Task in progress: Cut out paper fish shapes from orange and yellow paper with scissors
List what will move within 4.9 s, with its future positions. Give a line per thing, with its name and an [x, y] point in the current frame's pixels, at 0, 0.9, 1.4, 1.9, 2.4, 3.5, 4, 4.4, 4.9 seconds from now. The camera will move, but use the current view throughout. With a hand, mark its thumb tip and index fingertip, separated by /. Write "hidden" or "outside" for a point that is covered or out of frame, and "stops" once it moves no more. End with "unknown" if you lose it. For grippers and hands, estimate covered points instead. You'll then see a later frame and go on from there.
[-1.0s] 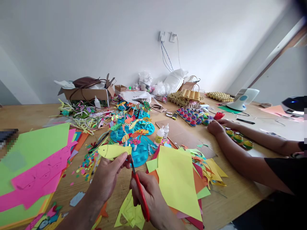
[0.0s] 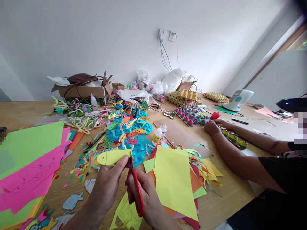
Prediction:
red-handled scissors: [135, 180] [137, 181] [138, 183] [138, 185] [139, 185] [145, 183] [144, 185] stops
yellow paper fish cutout: [113, 157] [115, 154] [116, 152] [117, 151] [119, 151] [124, 159] [125, 178] [122, 182] [127, 182]
left hand: [128, 155]/[129, 156] [130, 156]/[131, 152] [130, 157]/[132, 159] [130, 158]/[132, 159] [131, 159]/[133, 161] [124, 152]/[120, 152] [132, 162]/[130, 167] [131, 161]/[126, 169] [132, 162]/[129, 171]
right hand: [129, 172]/[130, 191] [130, 175]/[132, 191] [130, 178]/[137, 193] [131, 180]/[138, 195] [132, 182]/[140, 195] [137, 176]/[139, 191] [137, 178]/[135, 195] stops

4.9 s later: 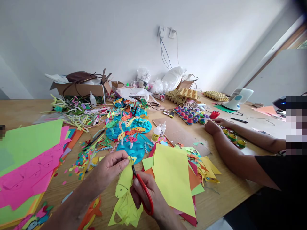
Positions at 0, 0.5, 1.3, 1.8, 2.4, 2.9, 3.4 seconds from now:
red-handled scissors: [141, 183] [141, 184] [141, 185] [141, 186] [142, 190] [144, 193] [148, 195]
yellow paper fish cutout: [125, 180] [126, 179] [126, 180] [125, 182] [119, 187] [116, 192] [116, 193]
left hand: [130, 159]/[127, 168] [130, 159]/[126, 169] [130, 159]/[126, 169] [130, 161]/[125, 170] [128, 166]/[121, 174] [128, 173]/[122, 178] [128, 180]/[120, 181]
right hand: [133, 176]/[132, 193] [134, 177]/[132, 194] [134, 179]/[134, 195] [134, 181]/[136, 198] [136, 186]/[136, 201] [135, 192]/[147, 205] [139, 199]/[155, 203]

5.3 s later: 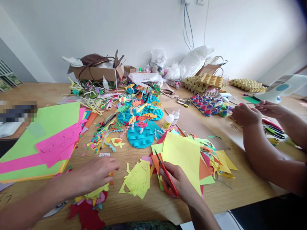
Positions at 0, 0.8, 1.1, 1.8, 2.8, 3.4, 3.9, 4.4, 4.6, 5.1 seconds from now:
red-handled scissors: [166, 174] [169, 172] [165, 172] [169, 162] [161, 139] [162, 137] [156, 161] [155, 166] stops
yellow paper piece with fish outline: [139, 178] [139, 178] [139, 178] [148, 164] [140, 125] [135, 119] [127, 113] [129, 118] [129, 118] [131, 120]
left hand: [111, 176]/[116, 177] [144, 174]/[155, 164] [144, 169]/[151, 163] [145, 151]/[142, 152] [145, 134]/[150, 132] [145, 137]/[142, 146] [139, 136]/[142, 139] [141, 141]/[145, 145] stops
right hand: [158, 167]/[166, 179] [161, 169]/[169, 177] [159, 171]/[166, 178] [157, 165]/[160, 165] [146, 137]/[152, 139] [147, 137]/[151, 137] [149, 158]/[157, 169] [146, 163]/[156, 174] stops

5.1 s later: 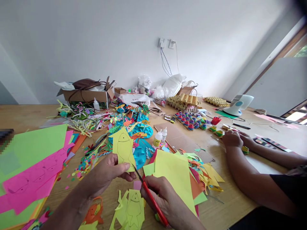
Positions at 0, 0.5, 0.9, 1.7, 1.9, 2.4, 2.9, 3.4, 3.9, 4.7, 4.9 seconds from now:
yellow paper piece with fish outline: [123, 148] [126, 148] [127, 151] [129, 155] stops
left hand: [133, 166]/[138, 169] [133, 164]/[135, 168] [133, 167]/[134, 175] [136, 167]/[138, 172] [136, 168]/[139, 171] [136, 166]/[133, 172] [135, 167]/[134, 174] [132, 164]/[133, 166] [133, 164]/[132, 168] [139, 160]/[137, 161] [139, 161]/[136, 162]
right hand: [140, 186]/[151, 199] [141, 187]/[153, 200] [141, 187]/[151, 200] [142, 188]/[151, 200] [142, 188]/[152, 200] [141, 187]/[151, 199] [142, 188]/[152, 200] [141, 188]/[151, 200] [142, 189]/[152, 200] [138, 179]/[136, 195] [139, 177]/[133, 195]

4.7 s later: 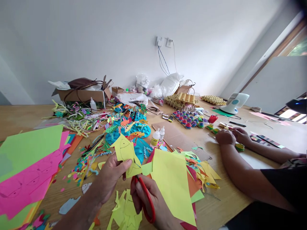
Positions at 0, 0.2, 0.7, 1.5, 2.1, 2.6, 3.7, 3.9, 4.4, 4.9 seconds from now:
yellow paper piece with fish outline: [126, 154] [125, 156] [124, 158] [124, 158] [125, 158] [126, 159] [127, 161] [127, 162] stops
left hand: [135, 160]/[133, 161] [136, 161]/[132, 163] [136, 161]/[131, 164] [136, 162]/[131, 163] [136, 162]/[133, 164] [136, 162]/[132, 164] [134, 158]/[131, 164] [133, 159]/[130, 166] [134, 162]/[130, 168] [135, 162]/[130, 169]
right hand: [134, 179]/[132, 196] [136, 177]/[130, 195] [135, 178]/[132, 193] [135, 177]/[132, 191] [136, 177]/[130, 190] [135, 176]/[131, 192] [135, 178]/[135, 192] [135, 178]/[136, 192] [135, 175]/[127, 190] [135, 179]/[135, 196]

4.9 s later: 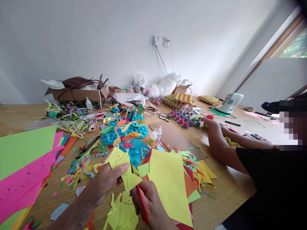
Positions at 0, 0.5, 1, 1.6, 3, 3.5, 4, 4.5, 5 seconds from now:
yellow paper piece with fish outline: [123, 167] [123, 168] [123, 168] [122, 169] [122, 172] [124, 172] [123, 173] [123, 175] [121, 175]
left hand: [130, 164]/[126, 172] [131, 163]/[130, 168] [131, 164]/[129, 170] [131, 166]/[132, 168] [131, 164]/[132, 168] [132, 163]/[136, 163] [132, 164]/[135, 163] [133, 167]/[137, 167] [132, 168]/[132, 172]

